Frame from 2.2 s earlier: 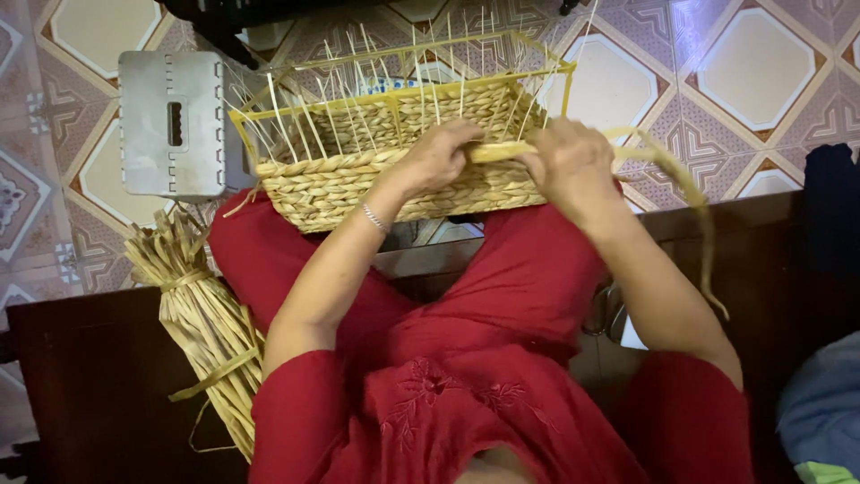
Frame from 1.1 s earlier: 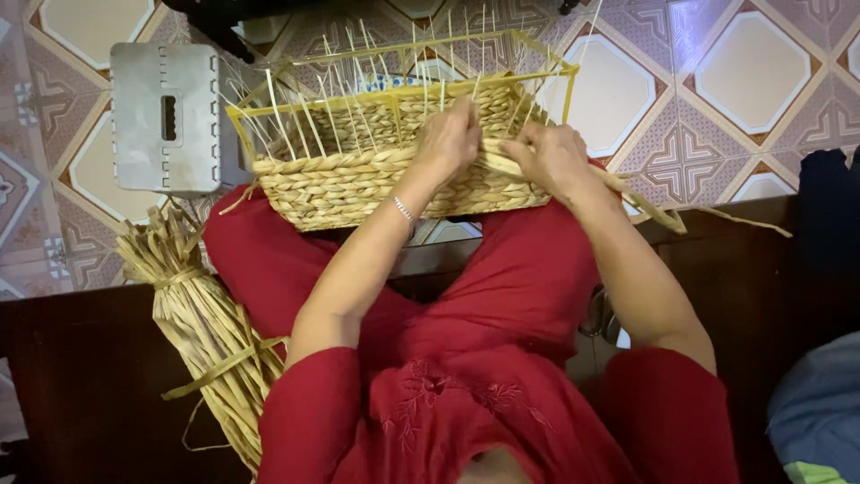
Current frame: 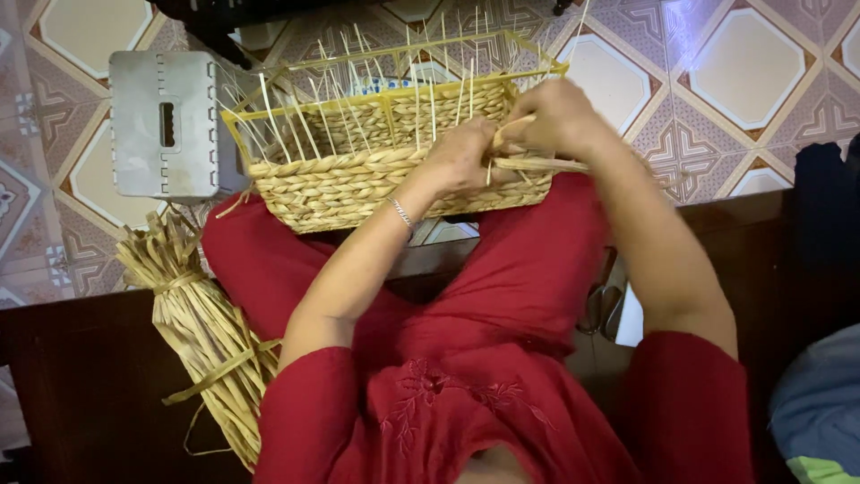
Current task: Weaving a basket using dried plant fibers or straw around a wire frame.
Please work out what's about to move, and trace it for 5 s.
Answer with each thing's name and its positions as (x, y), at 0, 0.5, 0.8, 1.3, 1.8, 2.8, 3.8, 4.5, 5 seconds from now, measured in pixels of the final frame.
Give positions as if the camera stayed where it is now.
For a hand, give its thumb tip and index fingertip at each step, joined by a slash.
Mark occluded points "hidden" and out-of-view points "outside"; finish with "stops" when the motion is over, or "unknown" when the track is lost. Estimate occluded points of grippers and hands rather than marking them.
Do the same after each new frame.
long dried straw weaving strand: (571, 164) (598, 151) (601, 161) (623, 177) (630, 122) (612, 186) (645, 85) (542, 143) (559, 144)
left hand: (506, 172)/(494, 148) (477, 160)/(477, 153) (482, 134)/(472, 125) (491, 123)/(480, 100) (483, 161)/(510, 141) (500, 125)/(493, 113) (509, 159)/(531, 125) (503, 149)/(503, 140) (528, 117)/(525, 84)
right hand: (517, 126)/(518, 123) (503, 140)/(514, 128) (505, 146)/(523, 138) (529, 167)/(547, 151) (518, 124)/(533, 125) (525, 143)/(542, 141) (539, 122)/(549, 121) (524, 132)/(546, 124) (558, 149)/(575, 140)

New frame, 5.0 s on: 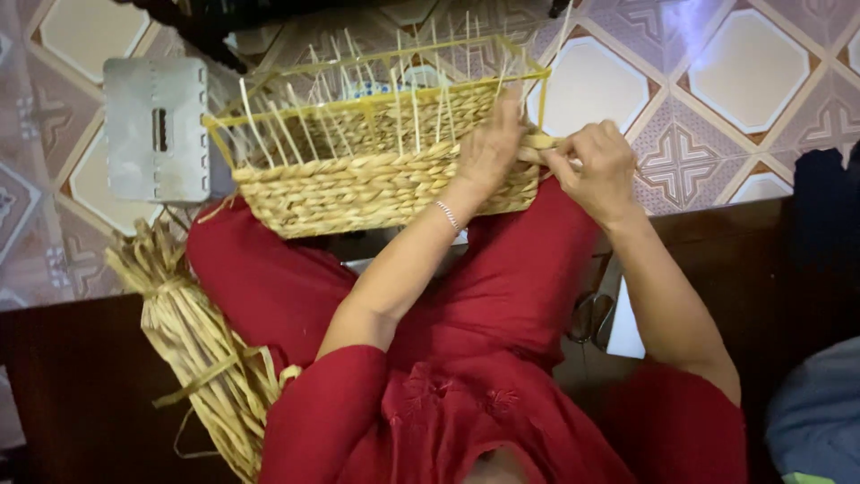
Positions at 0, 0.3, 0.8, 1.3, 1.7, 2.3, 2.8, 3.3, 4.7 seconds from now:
woven straw basket with yellow wire frame: (379, 145) (366, 146) (367, 145) (366, 150) (367, 144) (369, 150) (400, 117) (411, 147) (387, 168)
long dried straw weaving strand: (548, 151) (549, 154) (526, 34) (466, 55) (424, 65) (588, 149) (591, 81) (510, 171) (353, 183)
left hand: (518, 124)/(514, 92) (507, 138)/(516, 122) (509, 127)/(502, 104) (514, 144)/(511, 143) (507, 135)/(513, 135) (523, 138)/(520, 138) (422, 73)/(415, 107) (283, 163)/(286, 167) (304, 176)/(317, 186)
right hand: (548, 155)/(564, 146) (558, 165)/(569, 154) (540, 104)/(544, 98) (532, 111)/(525, 101) (539, 113)/(535, 120) (637, 139)/(633, 141) (598, 70)/(595, 55) (531, 167)/(549, 150) (296, 195)/(291, 189)

